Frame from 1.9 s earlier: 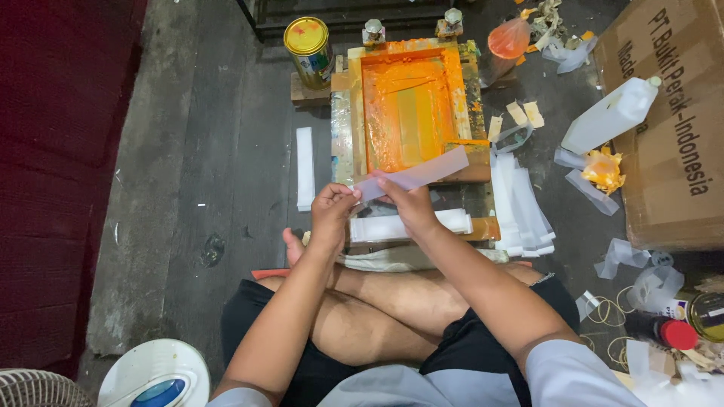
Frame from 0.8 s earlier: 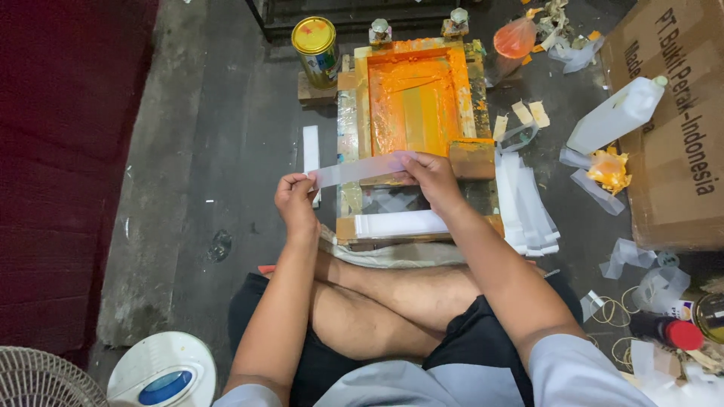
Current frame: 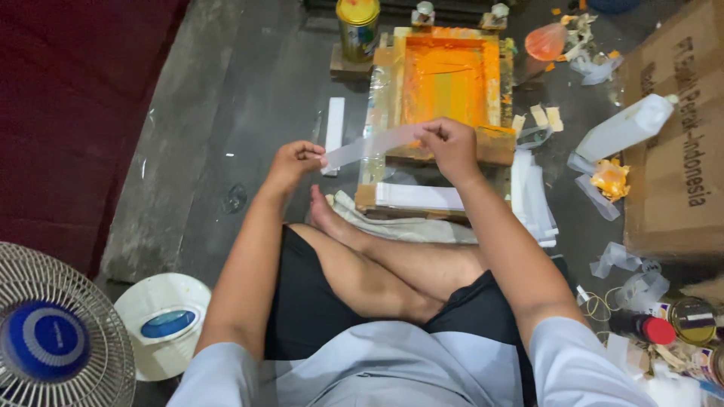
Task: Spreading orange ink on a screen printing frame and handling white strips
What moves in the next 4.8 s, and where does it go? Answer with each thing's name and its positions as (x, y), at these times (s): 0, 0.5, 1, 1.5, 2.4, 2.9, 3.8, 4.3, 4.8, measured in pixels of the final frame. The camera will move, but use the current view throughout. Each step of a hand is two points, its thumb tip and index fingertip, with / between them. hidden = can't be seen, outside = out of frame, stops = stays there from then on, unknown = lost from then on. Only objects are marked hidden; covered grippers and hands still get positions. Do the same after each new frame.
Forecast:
translucent white strip: (372, 145) (331, 119) (332, 133) (333, 133) (343, 137) stops
left hand: (325, 163)/(322, 150) (315, 162)/(320, 156) (329, 167)/(329, 158) (327, 168)/(331, 159) (328, 137)/(328, 135) (373, 175)/(370, 171) (409, 204)/(403, 184) (411, 202)/(406, 185) (405, 194)/(407, 175)
right hand: (421, 133)/(419, 124) (354, 89)/(345, 86) (347, 106)/(337, 103) (347, 112)/(336, 102) (325, 119)/(315, 102) (479, 184)/(477, 168) (459, 208)/(453, 187) (456, 210)/(453, 188) (456, 203)/(456, 188)

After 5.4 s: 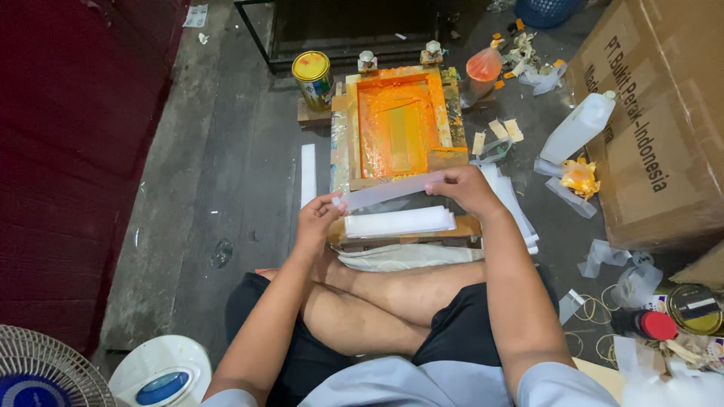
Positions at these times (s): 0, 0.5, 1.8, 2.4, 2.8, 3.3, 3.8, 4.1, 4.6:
translucent white strip: (390, 190) (402, 181) (372, 188) (373, 191) (378, 191) (378, 189) (383, 188) (399, 198) (414, 208)
left hand: (343, 207)/(338, 193) (353, 205)/(351, 199) (327, 200)/(327, 198) (329, 206)/(326, 205) (328, 204)/(331, 199) (335, 209)/(331, 199) (338, 209)/(334, 199) (349, 217)/(347, 204) (360, 224)/(360, 212)
right hand: (429, 190)/(428, 183) (382, 192)/(376, 184) (404, 175)/(397, 180) (414, 177)/(412, 173) (419, 175)/(418, 167) (421, 171)/(420, 164) (418, 177)/(413, 162) (380, 200)/(371, 187) (364, 218)/(357, 212)

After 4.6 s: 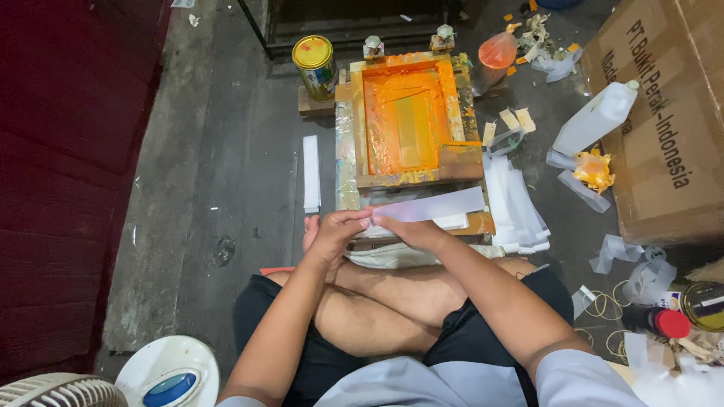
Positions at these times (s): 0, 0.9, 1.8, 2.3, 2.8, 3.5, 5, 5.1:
translucent white strip: (425, 207) (416, 209) (397, 208) (384, 203) (375, 202) (367, 196) (363, 189) (364, 189)
left hand: (369, 224)/(369, 211) (366, 220)/(359, 215) (358, 212)/(348, 196) (341, 203)/(338, 192) (332, 202)/(329, 191) (325, 200)/(320, 191) stops
right hand: (373, 218)/(366, 211) (381, 216)/(387, 218) (372, 206)/(389, 217) (386, 202)/(386, 217) (387, 201)/(388, 217) (395, 193)/(395, 208) (430, 185)/(428, 171) (429, 184)/(427, 174)

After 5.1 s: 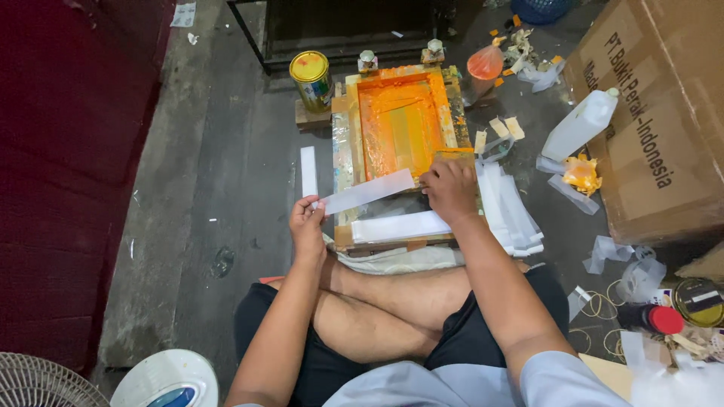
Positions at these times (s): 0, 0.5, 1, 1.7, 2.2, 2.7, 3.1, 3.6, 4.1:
translucent white strip: (363, 192) (360, 188) (393, 141) (414, 134) (421, 148) (421, 148) hidden hidden hidden
wooden screen printing frame with orange ink: (400, 125) (401, 97) (403, 80) (407, 78) (409, 81) (408, 102) (405, 122) stops
wooden squeegee: (455, 157) (472, 98) (475, 69) (475, 73) (475, 80) (472, 113) (460, 148) (454, 153) (461, 141)
left hand: (321, 203)/(316, 198) (318, 205)/(314, 206) (368, 195)/(356, 181) (416, 189)/(393, 179) (416, 190)/(387, 180) (345, 209)/(339, 188) (357, 211)/(350, 189) (361, 213)/(355, 194) (364, 214)/(355, 195)
right hand: (425, 190)/(423, 179) (428, 129)/(427, 124) (430, 105)/(422, 97) (438, 103)/(423, 100) (429, 109)/(427, 106) (432, 152)/(430, 126) (431, 186)/(413, 149) (436, 186)/(419, 141) (457, 151)/(444, 144)

